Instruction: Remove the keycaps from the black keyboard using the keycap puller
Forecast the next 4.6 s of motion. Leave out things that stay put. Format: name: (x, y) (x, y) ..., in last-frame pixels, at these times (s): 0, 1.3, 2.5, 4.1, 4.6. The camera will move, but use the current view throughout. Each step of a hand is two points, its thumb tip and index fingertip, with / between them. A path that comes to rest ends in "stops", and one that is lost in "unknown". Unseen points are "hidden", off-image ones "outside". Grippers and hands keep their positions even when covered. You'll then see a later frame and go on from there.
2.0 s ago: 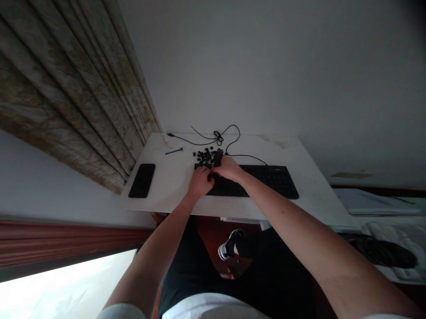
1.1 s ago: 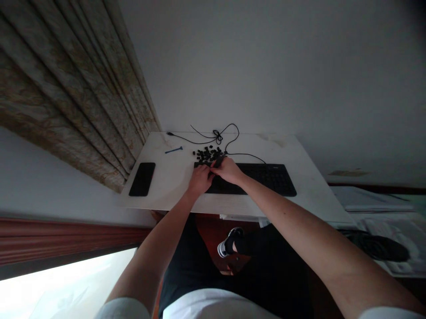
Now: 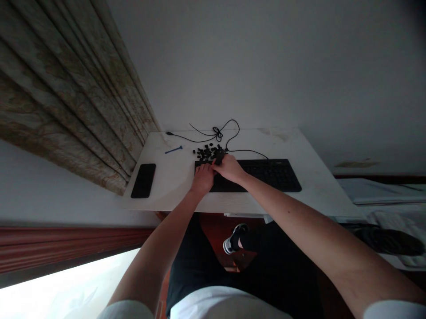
black keycap puller: (220, 157) (223, 157) (221, 136) hidden (317, 168)
left hand: (214, 173)/(214, 169) (211, 175)/(213, 172) (214, 172)/(215, 170) (214, 155)/(210, 154) (213, 166)/(216, 163)
right hand: (213, 164)/(212, 167) (214, 166)/(214, 168) (212, 148)/(213, 149) unknown

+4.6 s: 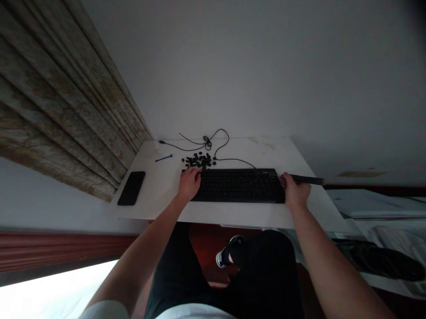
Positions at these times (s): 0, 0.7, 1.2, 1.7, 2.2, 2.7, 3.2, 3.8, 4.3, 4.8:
black keycap puller: (303, 179) (273, 165) (212, 165) (210, 164) (205, 164) (208, 165) (211, 166) (208, 169) (207, 143) (213, 164)
left hand: (199, 175)/(202, 173) (198, 184)/(202, 181) (202, 183)/(203, 178) (198, 183)/(201, 176) (197, 182)/(200, 177) (202, 184)/(202, 182) (203, 183)/(203, 181) stops
right hand: (283, 174)/(283, 177) (255, 165)/(256, 167) (202, 172)/(206, 179) (200, 173)/(204, 179) (197, 174)/(202, 178) (202, 175)/(201, 177) (200, 176)/(201, 175) (200, 176)/(200, 179) (198, 159)/(199, 160) (201, 173)/(202, 173)

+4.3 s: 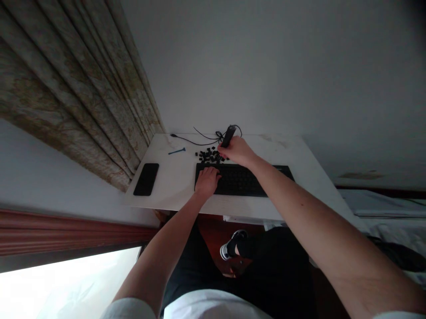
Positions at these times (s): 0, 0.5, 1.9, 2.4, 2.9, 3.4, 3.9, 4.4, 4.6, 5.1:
black keycap puller: (228, 137) (229, 160) (309, 165) (312, 171) (315, 177) (315, 176) (317, 175) (319, 173) (284, 164) (234, 160)
left hand: (219, 178)/(218, 175) (217, 176)/(216, 173) (212, 177)/(218, 174) (210, 164)/(211, 164) (215, 160)/(217, 160) (212, 159)/(215, 159) (214, 174)/(220, 172) (216, 180)/(220, 177) (217, 180)/(220, 175) (218, 180)/(220, 173)
right hand: (217, 153)/(218, 155) (217, 167)/(218, 168) (288, 162)/(287, 166) unknown

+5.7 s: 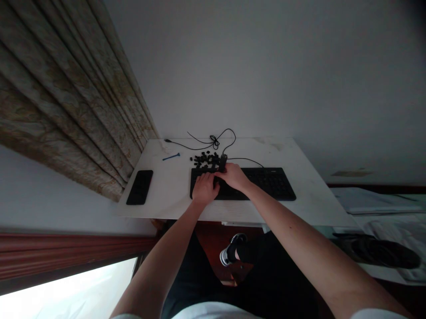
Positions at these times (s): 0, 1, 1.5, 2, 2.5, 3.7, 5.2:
black keycap puller: (222, 164) (227, 165) (226, 167) (222, 169) (223, 168) (311, 176) (307, 170)
left hand: (216, 184)/(215, 179) (215, 181)/(215, 180) (218, 181)/(217, 180) (219, 180)/(219, 172) (219, 181)/(219, 172) (212, 174)/(212, 169) (214, 180)/(221, 174)
right hand: (214, 174)/(217, 176) (217, 175)/(218, 175) (218, 176)/(217, 178) (216, 176)/(215, 178) (217, 176)/(216, 179) (292, 172)/(291, 176) (287, 164)/(286, 170)

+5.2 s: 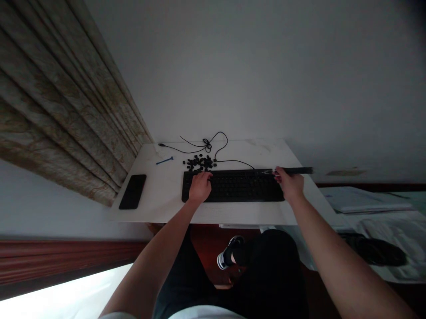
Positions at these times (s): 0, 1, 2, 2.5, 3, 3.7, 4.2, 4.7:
black keycap puller: (294, 170) (220, 169) (217, 146) (259, 162) (296, 176) (296, 176) (296, 176) (301, 174)
left hand: (206, 182)/(212, 177) (208, 181)/(211, 180) (215, 182)/(215, 182) (211, 178)/(213, 177) (199, 165)/(201, 163) (198, 162)/(200, 162) (215, 180)/(219, 177) (212, 184)/(219, 177)
right hand: (275, 165)/(275, 170) (211, 177)/(214, 180) (211, 159)/(212, 163) unknown

